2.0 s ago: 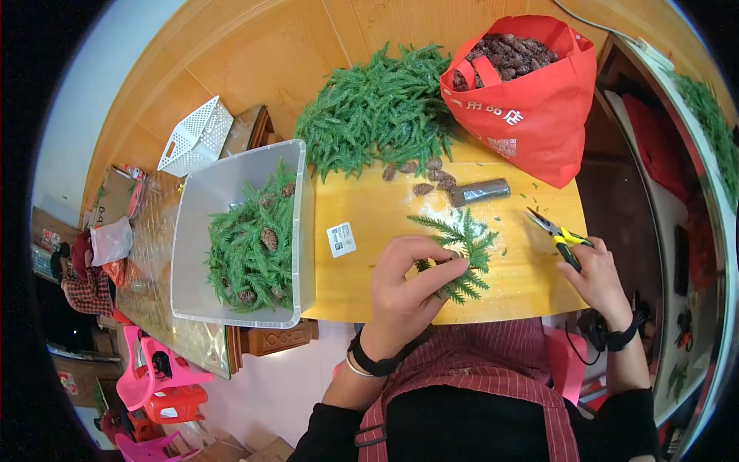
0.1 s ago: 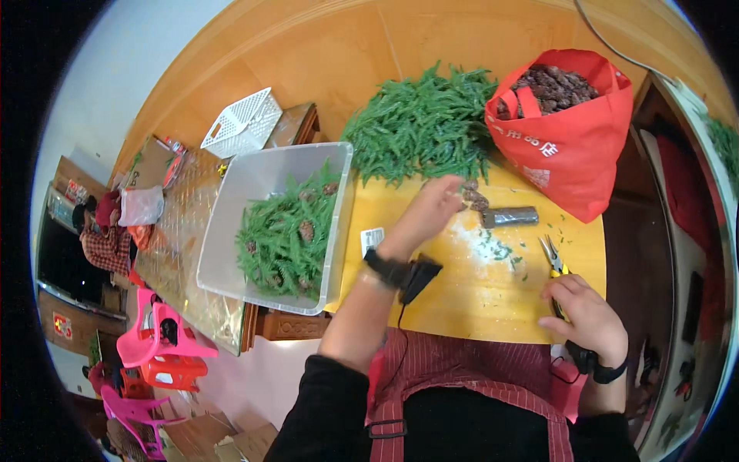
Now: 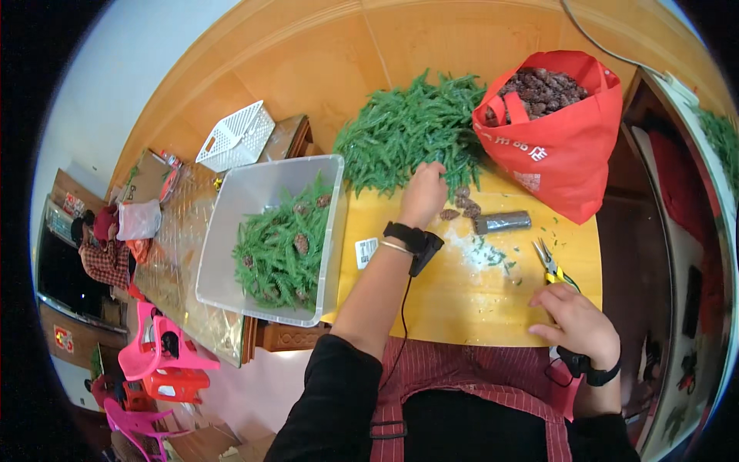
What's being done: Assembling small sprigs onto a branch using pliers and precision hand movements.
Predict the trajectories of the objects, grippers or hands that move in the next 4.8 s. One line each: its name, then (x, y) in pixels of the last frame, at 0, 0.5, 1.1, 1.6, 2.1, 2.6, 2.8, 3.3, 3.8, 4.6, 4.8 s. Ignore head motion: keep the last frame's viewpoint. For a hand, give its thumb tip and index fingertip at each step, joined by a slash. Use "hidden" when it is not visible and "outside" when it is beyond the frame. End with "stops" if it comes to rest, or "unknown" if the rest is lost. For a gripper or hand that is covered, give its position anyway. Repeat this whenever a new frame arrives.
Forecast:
green artificial pine sprig: hidden hidden hidden (443, 124) (501, 232) (496, 243) (505, 240) (502, 246) (500, 266) stops
left hand: (444, 183)/(443, 171) (445, 180)/(440, 169) (425, 134)/(413, 123) (418, 118)/(421, 117) (474, 235)/(479, 214) (482, 260)/(493, 240) (485, 253)/(483, 235) (482, 256)/(482, 224) (492, 268)/(491, 222) (491, 263)/(500, 240) (490, 262)/(488, 225)
right hand: (537, 329)/(541, 305) (532, 328)/(536, 305) (529, 327)/(532, 304) (532, 314)/(537, 292) (515, 239)/(518, 214) (512, 244)/(514, 227) (517, 242)/(521, 227) (514, 258)/(538, 217) (511, 289)/(507, 242) (512, 287)/(510, 252) (511, 294)/(509, 250)

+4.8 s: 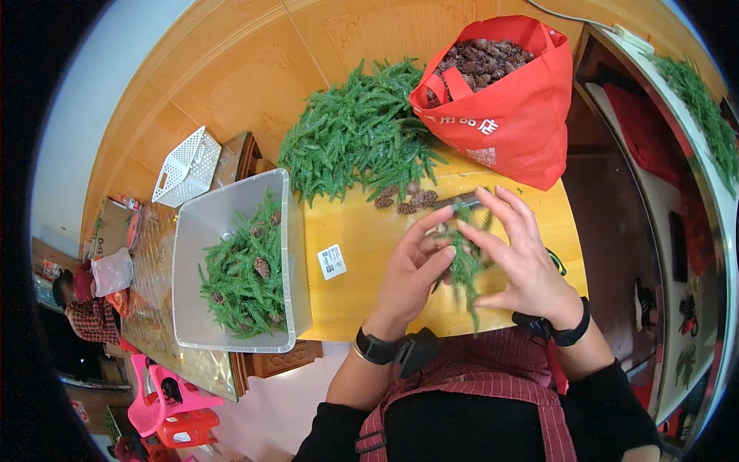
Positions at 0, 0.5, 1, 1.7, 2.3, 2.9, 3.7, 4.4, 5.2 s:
green artificial pine sprig: (464, 260) (466, 232) (458, 249) (458, 260) (459, 262) (445, 181) (431, 168) (433, 177) (437, 185)
left hand: (454, 253)/(445, 212) (460, 249)/(439, 204) (469, 267)/(453, 208) (463, 260)/(447, 213) (462, 259)/(451, 232) (432, 168)/(430, 151) (420, 157)/(418, 151) (425, 168)/(421, 160) (433, 180)/(431, 169)
right hand: (484, 281)/(471, 237) (473, 266)/(479, 239) (478, 269)/(474, 246) (480, 276)/(472, 256) (481, 272)/(471, 251) (477, 170)/(460, 156) (448, 173)/(450, 149) (459, 173)/(450, 157) (467, 183)/(461, 170)

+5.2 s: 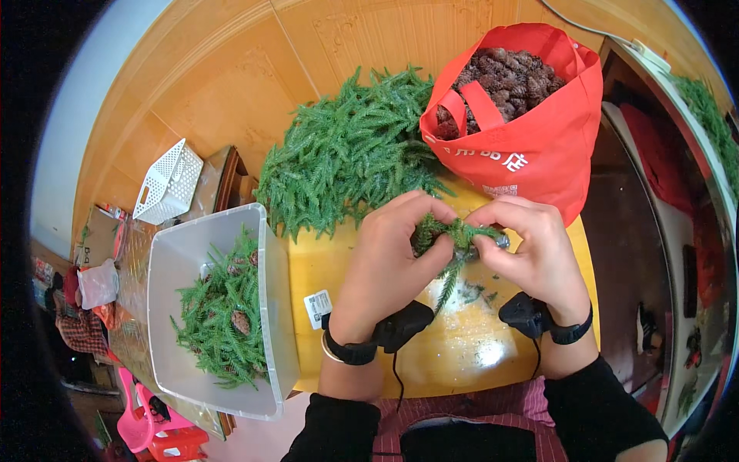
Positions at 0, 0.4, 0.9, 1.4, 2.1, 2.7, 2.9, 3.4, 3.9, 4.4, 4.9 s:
green artificial pine sprig: (453, 241) (454, 248) (446, 259) (466, 246) (488, 269) (474, 260) (430, 220) (441, 199) (472, 212) (476, 210) (488, 220)
left hand: (448, 235)/(445, 221) (447, 234)/(446, 221) (454, 261)/(458, 248) (462, 237)/(464, 221) (479, 253)/(478, 238) (476, 240)/(469, 225) (402, 178)/(401, 169) (406, 181)/(404, 162) (457, 207)/(455, 190) (461, 209)/(454, 193) (463, 208)/(460, 197)
right hand: (490, 239)/(484, 223) (483, 235)/(477, 215) (494, 258)/(492, 244) (496, 247)/(495, 201) (508, 269)/(496, 233) (501, 240)/(493, 218) (526, 195)/(488, 200) (511, 215)/(506, 186) (499, 216)/(497, 198) (490, 210)/(481, 174) (489, 216)/(479, 185)

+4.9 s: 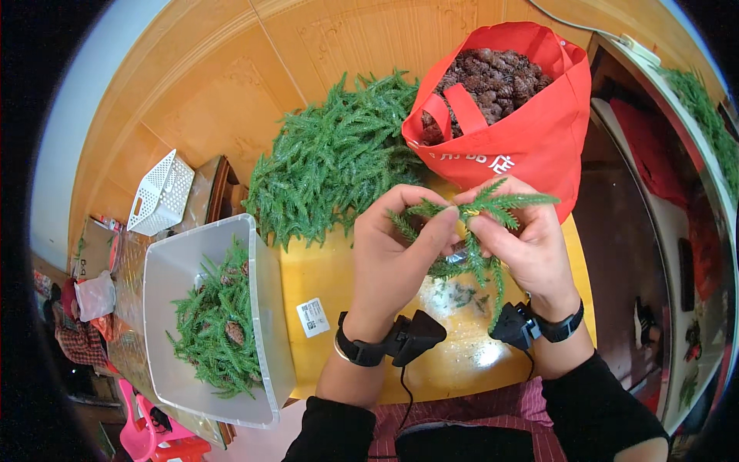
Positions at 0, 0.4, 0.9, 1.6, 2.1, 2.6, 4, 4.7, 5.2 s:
green artificial pine sprig: (472, 226) (469, 227) (454, 240) (471, 263) (461, 254) (454, 246) (465, 231) (465, 237) (473, 257)
left hand: (447, 214)/(444, 204) (448, 211)/(447, 204) (447, 209)/(448, 206) (463, 252)/(459, 242) (450, 240)/(448, 231) (453, 232)/(450, 224) (446, 221)/(446, 216) (446, 225)/(442, 216) (467, 246)/(468, 238)
right hand: (473, 222)/(462, 191) (468, 226)/(459, 196) (479, 225)/(463, 202) (490, 264)/(479, 250) (466, 252)/(486, 237) (467, 236)/(489, 235) (476, 226)/(477, 212) (487, 218)/(471, 210) (485, 263)/(482, 243)

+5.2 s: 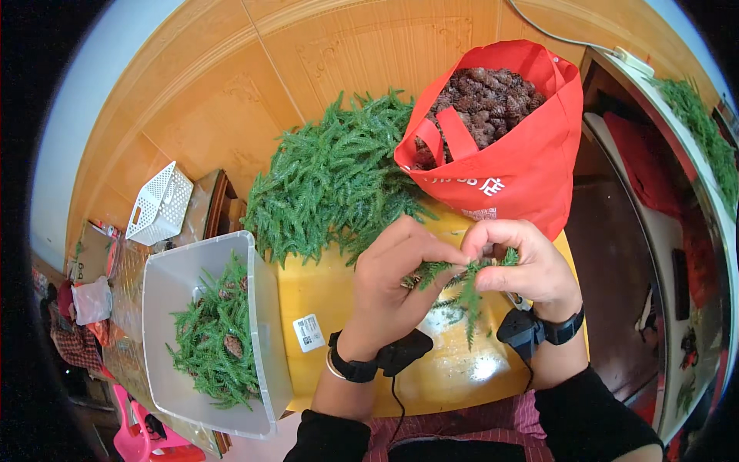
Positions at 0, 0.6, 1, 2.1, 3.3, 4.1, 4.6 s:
green artificial pine sprig: (460, 278) (444, 263) (446, 266) (453, 250) (439, 267) (454, 291) (480, 295)
left hand: (455, 268)/(454, 260) (435, 247)/(434, 241) (442, 248)/(445, 245) (433, 262)/(436, 257) (434, 241)/(436, 243) (399, 230)/(431, 196) (451, 295)/(451, 269)
right hand: (471, 284)/(468, 264) (453, 264)/(462, 245) (461, 253)/(481, 248) (457, 261)/(455, 236) (459, 255)/(456, 243) (459, 256)/(451, 214) (459, 280)/(432, 233)

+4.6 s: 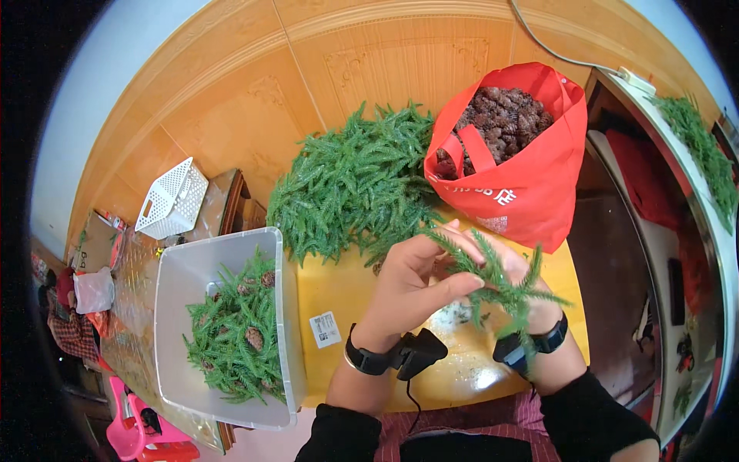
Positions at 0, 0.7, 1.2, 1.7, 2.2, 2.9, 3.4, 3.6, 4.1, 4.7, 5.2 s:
yellow and black needle-nose pliers: hidden (529, 309) (580, 325) (512, 390) (506, 380) (512, 385) (503, 396) (497, 392) (485, 386) (475, 377) (481, 347)
green artificial pine sprig: (499, 286) (470, 356) (453, 366) (462, 375) (473, 379) (473, 390) (464, 394) (459, 395) (453, 399) (447, 396) (440, 377)
left hand: (476, 285)/(475, 263) (460, 362)/(451, 342) (448, 375)/(447, 371) (462, 383)/(461, 383) (473, 388)/(472, 382) (462, 396)/(457, 384) (469, 401)/(464, 386) (466, 401)/(460, 385) (457, 390)/(442, 379) (445, 379)/(434, 369) (435, 361)/(424, 349)
right hand: (483, 272)/(457, 234) (532, 345)/(542, 317) (566, 354)/(562, 353) (522, 419)/(507, 416) (508, 416)/(495, 400) (514, 424)/(499, 405) (502, 434)/(489, 418) (499, 430)/(489, 414) (496, 420)/(493, 411) (489, 405)/(488, 400) (484, 380)/(487, 373)

